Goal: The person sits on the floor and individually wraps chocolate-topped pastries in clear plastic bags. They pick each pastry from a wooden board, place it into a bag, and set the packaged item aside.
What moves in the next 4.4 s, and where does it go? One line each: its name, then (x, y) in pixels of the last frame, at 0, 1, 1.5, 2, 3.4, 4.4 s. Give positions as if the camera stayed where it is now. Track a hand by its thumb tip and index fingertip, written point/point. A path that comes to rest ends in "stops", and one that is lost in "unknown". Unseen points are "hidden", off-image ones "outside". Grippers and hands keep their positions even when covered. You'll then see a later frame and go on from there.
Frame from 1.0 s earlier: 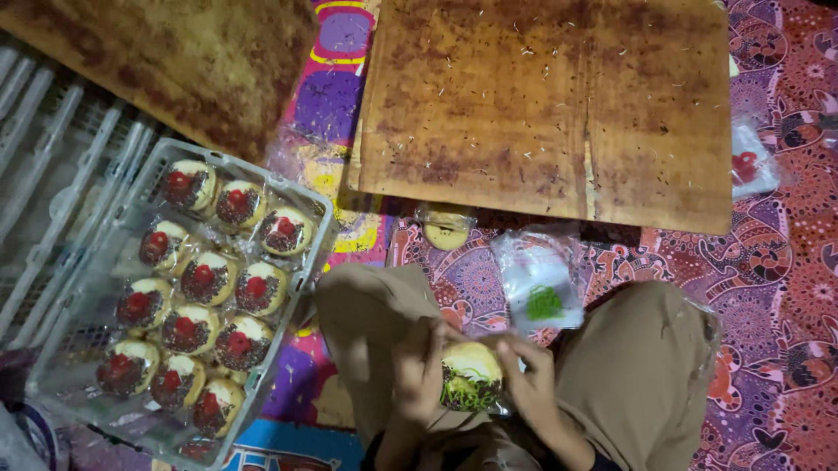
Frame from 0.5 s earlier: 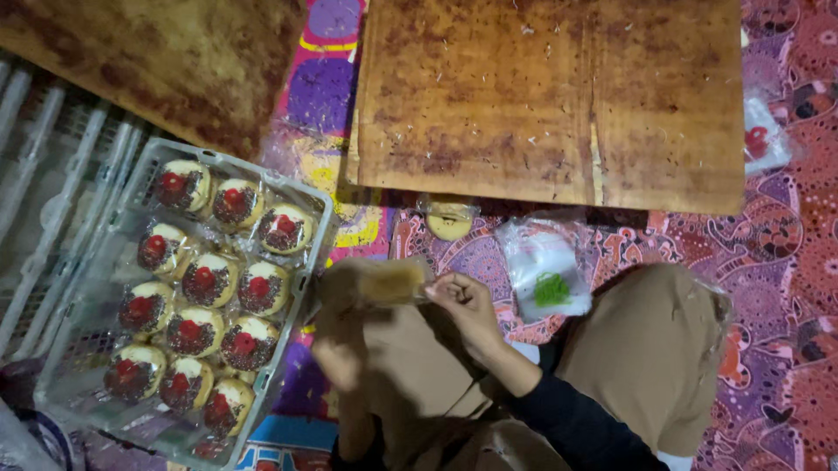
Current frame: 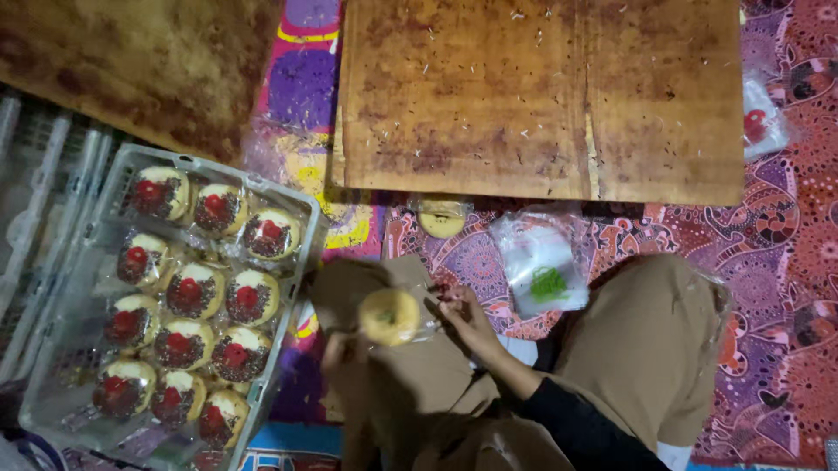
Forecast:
bagged round pastry with green and chocolate topping: (390, 317) (459, 295) (448, 261) stops
bagged round pastry with green and chocolate topping: hidden hidden (434, 339) (452, 352) (395, 343) (359, 319)
left hand: (366, 332)/(365, 339) (424, 240)/(429, 234) (390, 316)/(389, 307) (403, 311)/(402, 311) (337, 309)/(339, 322) (337, 352)/(330, 349)
right hand: (440, 306)/(450, 294) (476, 303)/(486, 285) (481, 327)/(491, 277) (472, 295)/(471, 306) (419, 288)/(416, 287) (385, 328)/(389, 304)

